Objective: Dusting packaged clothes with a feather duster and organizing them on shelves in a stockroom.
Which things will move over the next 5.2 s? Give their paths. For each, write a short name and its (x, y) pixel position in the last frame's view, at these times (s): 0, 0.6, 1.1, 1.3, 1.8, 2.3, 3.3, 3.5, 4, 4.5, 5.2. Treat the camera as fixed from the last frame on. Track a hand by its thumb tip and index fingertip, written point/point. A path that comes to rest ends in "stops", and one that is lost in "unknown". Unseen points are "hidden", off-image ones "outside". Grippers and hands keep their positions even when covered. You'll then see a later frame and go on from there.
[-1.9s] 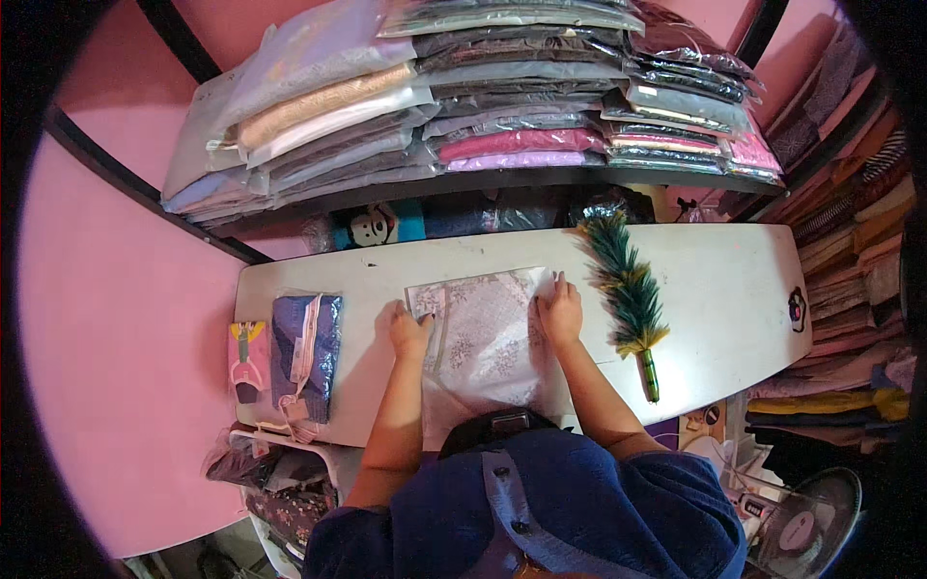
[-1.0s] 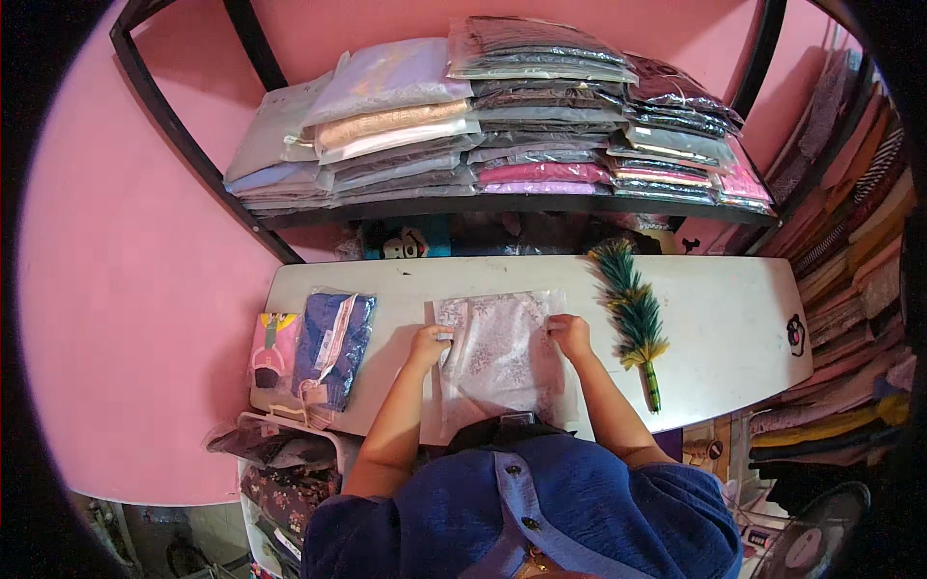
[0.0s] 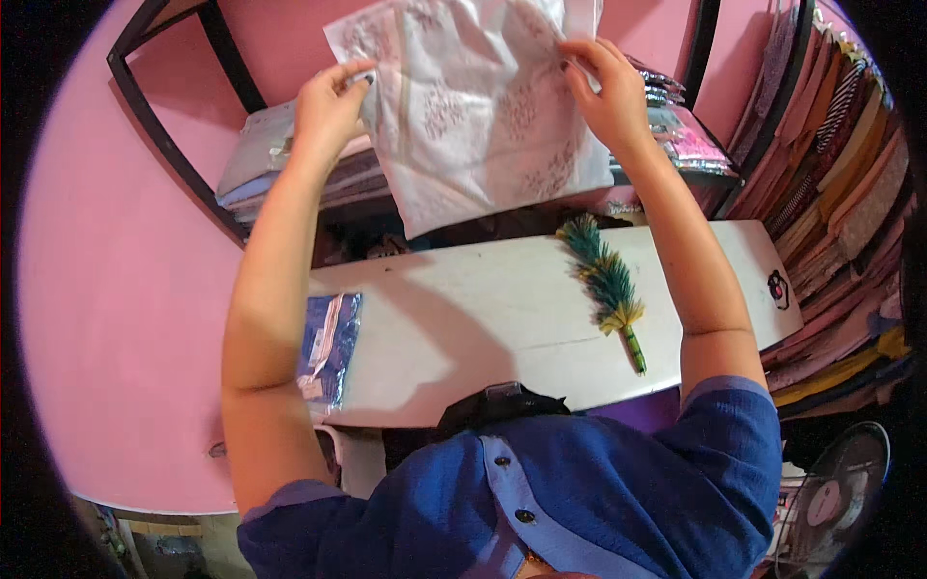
white patterned garment in plastic bag: (478, 104) (485, 1) (468, 57) (460, 58) (492, 39) (495, 38) (483, 37) stops
left hand: (365, 86)/(372, 71) outside (404, 32)/(399, 36) (403, 44)/(398, 48) (430, 53)/(425, 30) (419, 77)/(430, 41) (405, 143)/(409, 105) (428, 299)/(419, 262) (426, 415)/(424, 398) (346, 490)/(342, 475) (313, 533)/(303, 529)
right hand: (569, 68)/(566, 50) outside (507, 28)/(511, 27) (502, 36)/(510, 35) (547, 26)/(539, 11) (569, 63)/(556, 48) (602, 97)/(595, 74) (588, 211)/(581, 193) (508, 392)/(498, 364) (507, 398)/(502, 367) (518, 382)/(515, 351)

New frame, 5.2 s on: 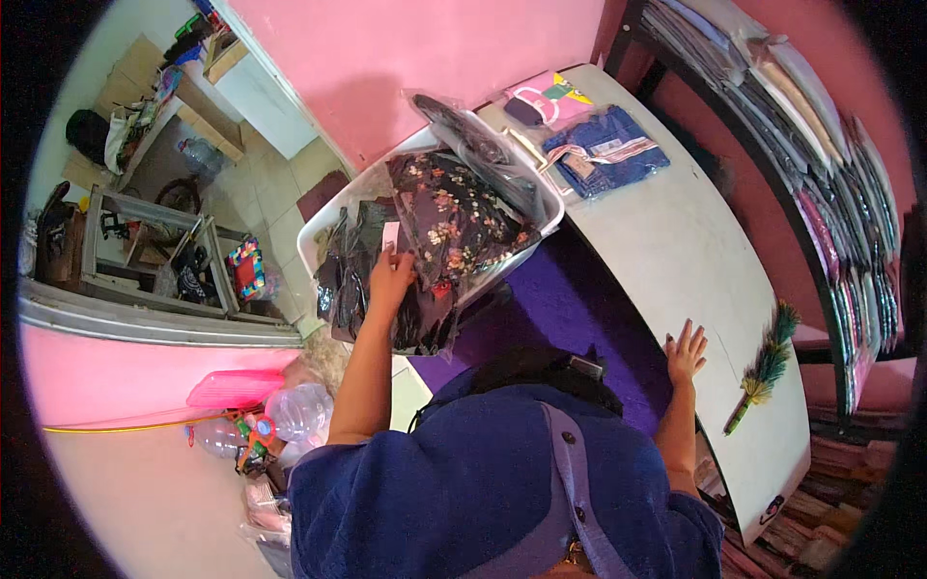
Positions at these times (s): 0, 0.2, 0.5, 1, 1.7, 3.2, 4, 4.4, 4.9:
black floral garment in plastic bag: (456, 214) (462, 215) (462, 219) (470, 195) (727, 230) (704, 275) stops
green feather duster: (768, 362) (768, 362) (768, 362) (768, 362) (757, 364) (681, 285) (698, 275) (670, 279) (723, 290)
left hand: (407, 254)/(397, 242) (423, 232)/(415, 231) (426, 203)/(427, 211) (410, 176)/(405, 173) (665, 180)/(659, 165) (603, 231)/(609, 216) (620, 284)/(635, 260) stops
right hand: (666, 341)/(687, 322) (664, 341)/(687, 322) (662, 341)/(685, 324) (669, 352)/(684, 332) (714, 418)/(730, 411) (704, 362)/(713, 339) (702, 355)/(713, 333) (701, 347)/(710, 323) (707, 367)/(720, 350)

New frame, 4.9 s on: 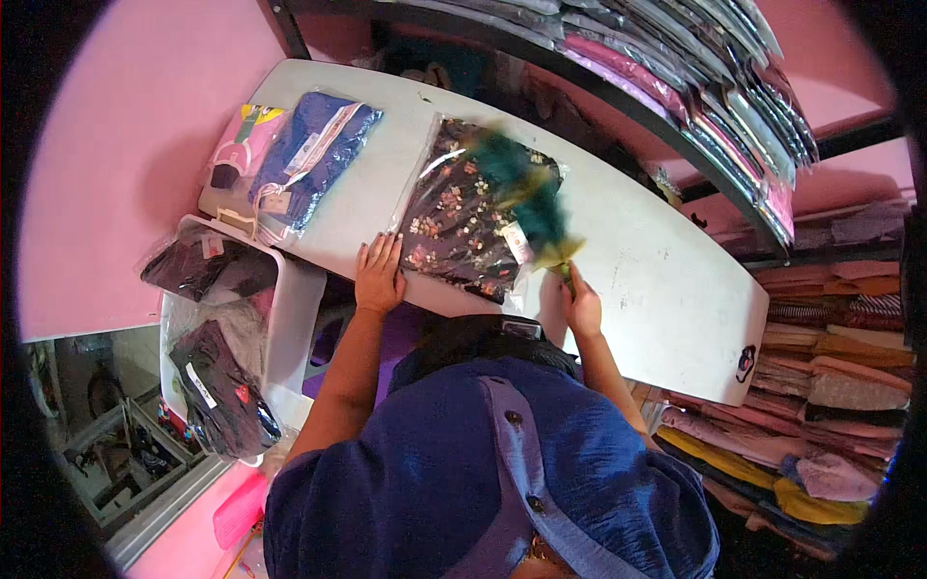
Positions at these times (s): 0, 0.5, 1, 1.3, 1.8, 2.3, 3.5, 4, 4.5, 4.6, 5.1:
green feather duster: (529, 198) (578, 208) (540, 247) (561, 242) (492, 247) (500, 199) (497, 200) (439, 262) (483, 259) (546, 247) (617, 271)
left hand: (395, 272)/(396, 239) (388, 271)/(391, 238) (386, 267)/(389, 237) (387, 266)/(391, 235) (387, 267)/(391, 236) (379, 251)/(382, 240) (377, 254)/(383, 245) (374, 251)/(377, 244) (376, 249)/(381, 238) (378, 250)/(387, 240) (381, 257)/(396, 241)
right hand: (556, 290)/(563, 263) (577, 296)/(588, 271) (562, 339)/(570, 314) (571, 332)/(582, 308) (553, 318)/(558, 290) (545, 287)/(548, 257) (524, 294)/(537, 269) (506, 337)/(510, 311) (522, 347)/(530, 324) (539, 340)/(553, 320) (597, 354)/(613, 337)

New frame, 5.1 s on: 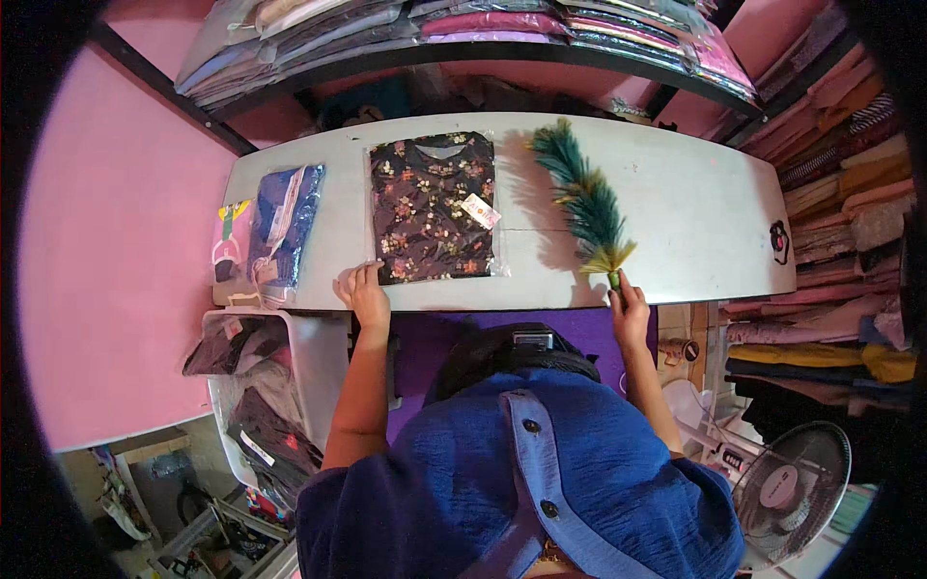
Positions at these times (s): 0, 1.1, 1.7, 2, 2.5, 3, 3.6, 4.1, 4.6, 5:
black floral garment in plastic bag: (433, 207) (433, 207) (433, 207) (433, 207) (475, 207) (466, 201) (491, 92) (470, 191) stops
green feather duster: (585, 203) (425, 268) (462, 180) (452, 203) (518, 200) (598, 200) (624, 196) (585, 157) (453, 261) (450, 234)
left hand: (373, 281)/(379, 262) (364, 307)/(357, 290) (414, 217)/(405, 184) (417, 228)/(407, 199) (416, 180)/(406, 159) (414, 170)/(410, 165) (437, 137)/(442, 114) (414, 308)/(407, 283) (422, 324)/(414, 295) (413, 282)/(407, 264)
right hand: (610, 294)/(618, 271) (517, 288)/(503, 262) (528, 246)/(523, 220) (527, 257)/(520, 230) (560, 284)/(563, 257) (604, 288)/(616, 265) (631, 274)/(641, 253) (613, 256)/(615, 231) (541, 289)/(524, 271) (539, 264)/(522, 239)

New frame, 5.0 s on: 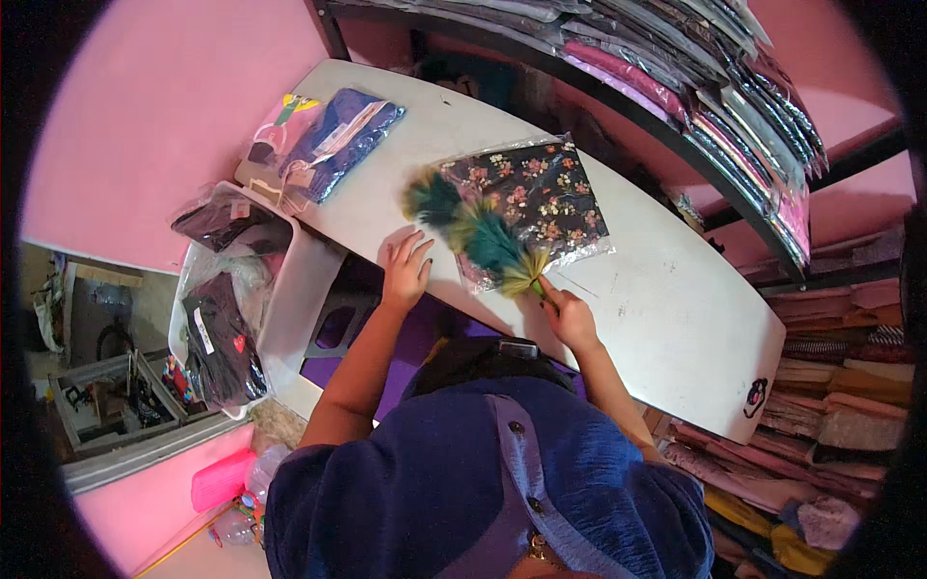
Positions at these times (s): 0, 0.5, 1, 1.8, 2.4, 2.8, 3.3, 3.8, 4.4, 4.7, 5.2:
green feather duster: (482, 236) (568, 193) (516, 199) (590, 226) (530, 246) (494, 280) (511, 275) (550, 233) (514, 204) (495, 217) (580, 201)
left hand: (426, 261)/(430, 241) (451, 241)/(456, 213) (450, 243)/(455, 214) (445, 239)/(451, 211) (443, 235)/(447, 209) (412, 236)/(407, 210) (444, 250)/(443, 220) (452, 255)/(457, 226) stops
right hand: (545, 305)/(543, 276) (572, 284)/(581, 255) (561, 290)/(567, 262) (586, 326)/(600, 300) (573, 339)/(583, 312) (552, 353)/(553, 326) (562, 354)/(566, 326) (562, 327)/(570, 300) (553, 286)/(559, 260) (559, 288)/(565, 260) (576, 286)/(588, 260)

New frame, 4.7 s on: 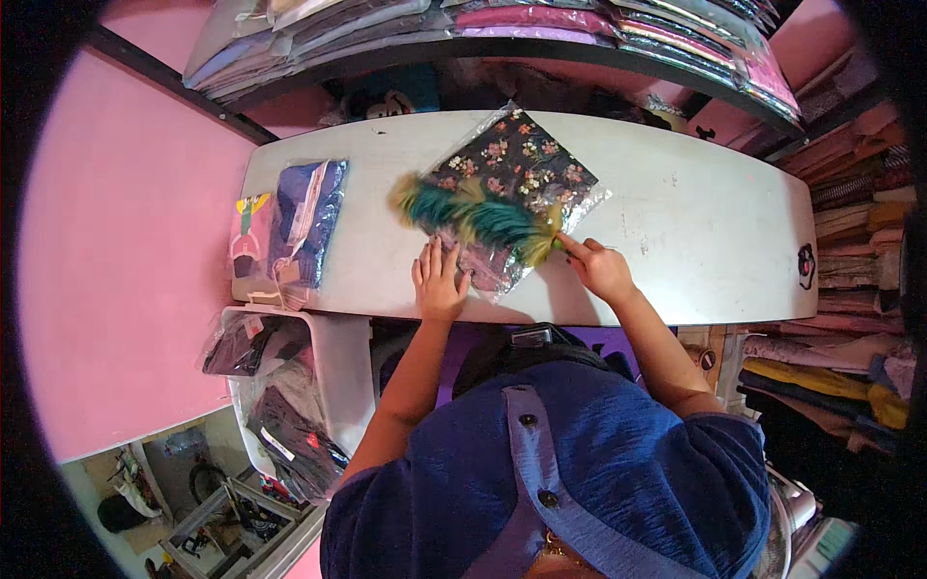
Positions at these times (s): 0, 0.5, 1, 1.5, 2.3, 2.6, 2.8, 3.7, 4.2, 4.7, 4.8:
black floral garment in plastic bag: (504, 193) (504, 193) (504, 193) (504, 193) (544, 191) (541, 191) (537, 191) (550, 210) (563, 213) (540, 232) (534, 233)
green feather duster: (482, 219) (555, 161) (577, 164) (544, 200) (680, 188) stops
left hand: (466, 274)/(454, 244) (465, 274)/(456, 244) (464, 275)/(455, 245) (461, 273)/(450, 243) (515, 274)/(522, 256) (485, 261)/(481, 224) (482, 265)/(476, 230) (462, 272)/(468, 253) (450, 128)/(423, 99) (467, 262)/(449, 242) (473, 267)/(451, 249)
right hand: (575, 255)/(568, 226) (591, 244)/(591, 214) (602, 257)/(607, 226) (607, 277)/(609, 247) (655, 273)/(662, 251) (584, 286)/(580, 261) (580, 280)/(579, 257) (613, 259)/(607, 251) (666, 127)/(664, 115) (627, 242)/(630, 236) (616, 245)/(618, 240)

